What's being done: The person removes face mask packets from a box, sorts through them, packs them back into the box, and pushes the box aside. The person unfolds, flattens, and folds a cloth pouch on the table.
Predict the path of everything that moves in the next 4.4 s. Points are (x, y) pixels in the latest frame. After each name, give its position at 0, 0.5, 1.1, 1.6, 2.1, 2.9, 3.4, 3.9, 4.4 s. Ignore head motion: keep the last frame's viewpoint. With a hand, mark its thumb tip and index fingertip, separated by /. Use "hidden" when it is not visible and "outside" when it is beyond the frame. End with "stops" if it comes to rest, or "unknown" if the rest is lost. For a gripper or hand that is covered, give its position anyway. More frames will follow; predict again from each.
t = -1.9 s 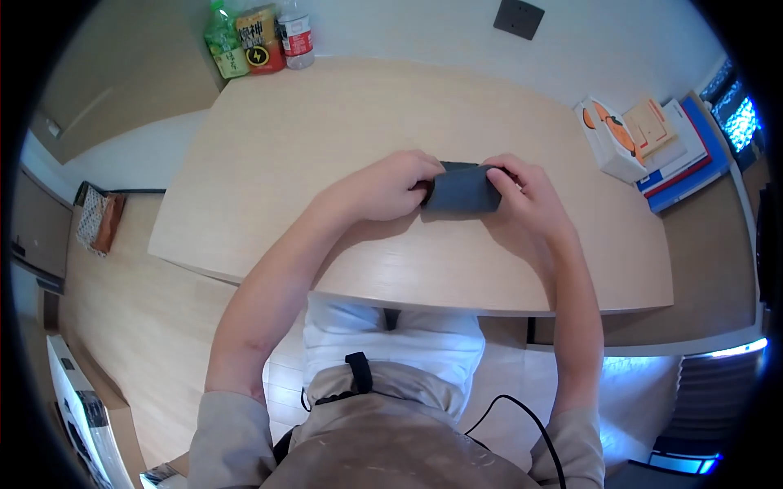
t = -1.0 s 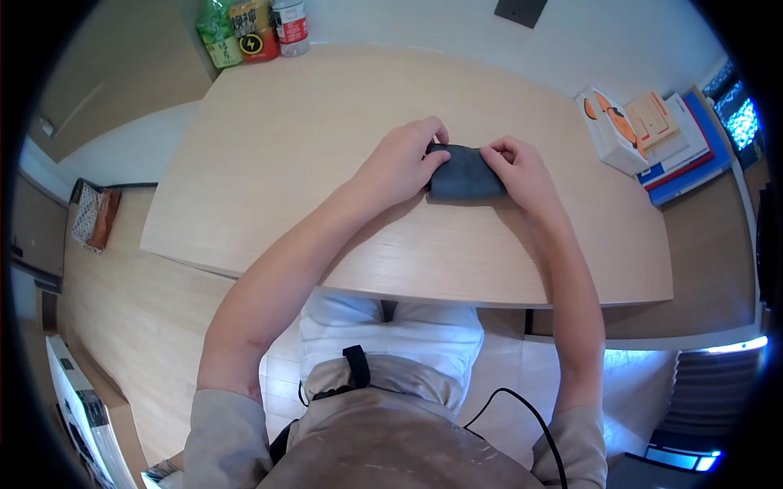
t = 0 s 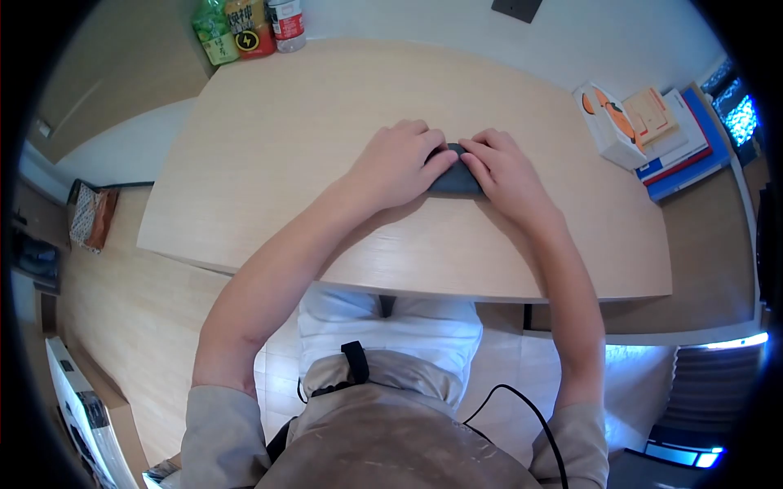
purple and gray cloth with black trim: (455, 171) (447, 168) (451, 162) (446, 170) (425, 161) (445, 170) stops
left hand: (448, 162)/(436, 152) (437, 155)/(427, 146) (440, 166)/(436, 141) (432, 154)/(423, 144) (433, 166)/(432, 140) (432, 171)/(432, 143) (434, 168)/(432, 142) stops
right hand: (468, 158)/(465, 147) (471, 177)/(479, 170) (467, 175)/(463, 144) (466, 174)/(461, 148) unknown

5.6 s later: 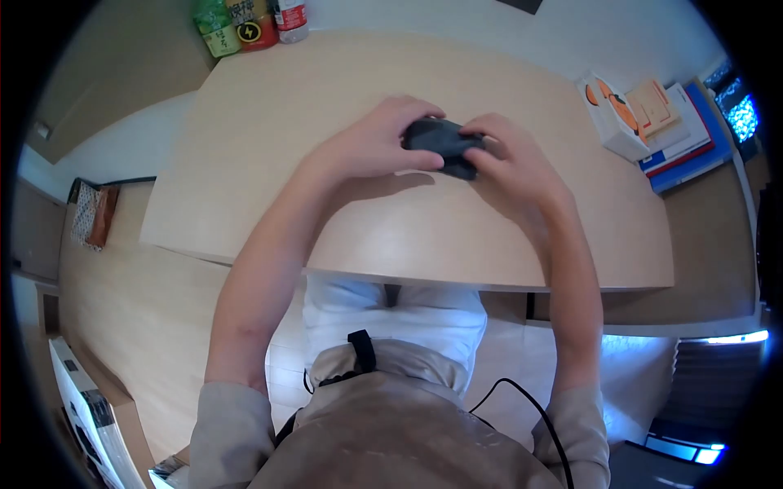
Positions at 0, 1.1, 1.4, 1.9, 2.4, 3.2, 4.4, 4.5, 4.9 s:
purple and gray cloth with black trim: (443, 145) (443, 125) (435, 128) (439, 129) (434, 142) (436, 158) (435, 131) (433, 127) (429, 119)
left hand: (432, 148)/(438, 116) (355, 73)/(356, 77) (374, 94)/(371, 83) (390, 121)/(391, 115) (370, 108)/(370, 95) (417, 153)/(413, 113) (398, 145)/(392, 130) (394, 141)/(390, 126) (404, 149)/(404, 125)
right hand: (467, 167)/(458, 131) (538, 117)/(527, 108) (506, 130)/(501, 122) (511, 139)/(511, 133) (510, 141)/(509, 128) (481, 141)/(482, 111) (494, 150)/(499, 143) (490, 176)/(491, 166) (496, 155)/(493, 149)

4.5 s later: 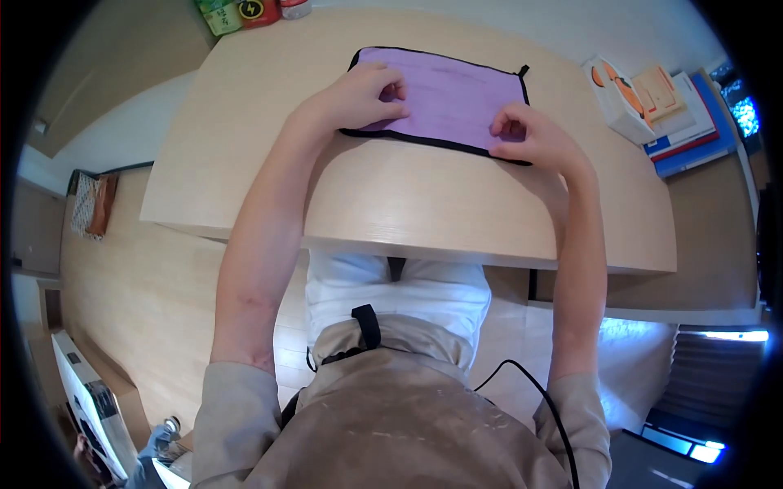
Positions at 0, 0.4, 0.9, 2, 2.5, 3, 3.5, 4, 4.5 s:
left hand: (402, 111)/(397, 96) (412, 118)/(412, 95) (392, 83)/(390, 79) (284, 369)/(296, 373) (336, 399)/(342, 393) (333, 369)/(335, 366) (325, 351)/(326, 348) (305, 390)/(313, 384) (399, 118)/(402, 80)
right hand: (499, 148)/(500, 138) (504, 128)/(502, 122) (510, 116)/(516, 115) (515, 146)/(522, 113) (517, 146)/(523, 112) (524, 146)/(528, 114) (529, 140)/(531, 115) (524, 145)/(525, 111) (500, 153)/(502, 118)

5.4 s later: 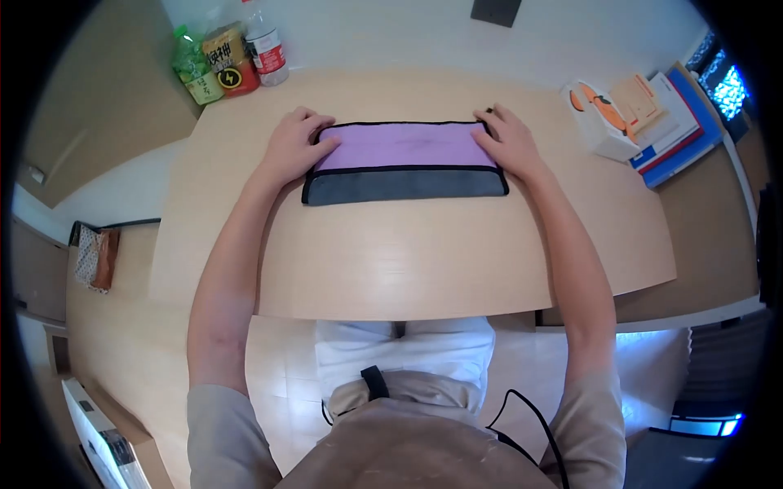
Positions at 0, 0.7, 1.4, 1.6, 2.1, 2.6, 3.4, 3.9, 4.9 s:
left hand: (332, 139)/(327, 123) (322, 151)/(332, 142) (340, 154)/(337, 151) (341, 156)/(338, 152) (379, 154)/(375, 148) (397, 164)/(391, 159) (397, 162)/(390, 163) (332, 164)/(336, 159) (328, 176)/(322, 169)
right hand: (474, 135)/(478, 111) (507, 158)/(493, 148) (489, 171)/(490, 165) (490, 171)/(490, 165) (466, 165)/(466, 155) (449, 168)/(451, 159) (454, 164)/(455, 161) (476, 169)/(476, 165) (502, 170)/(500, 164)

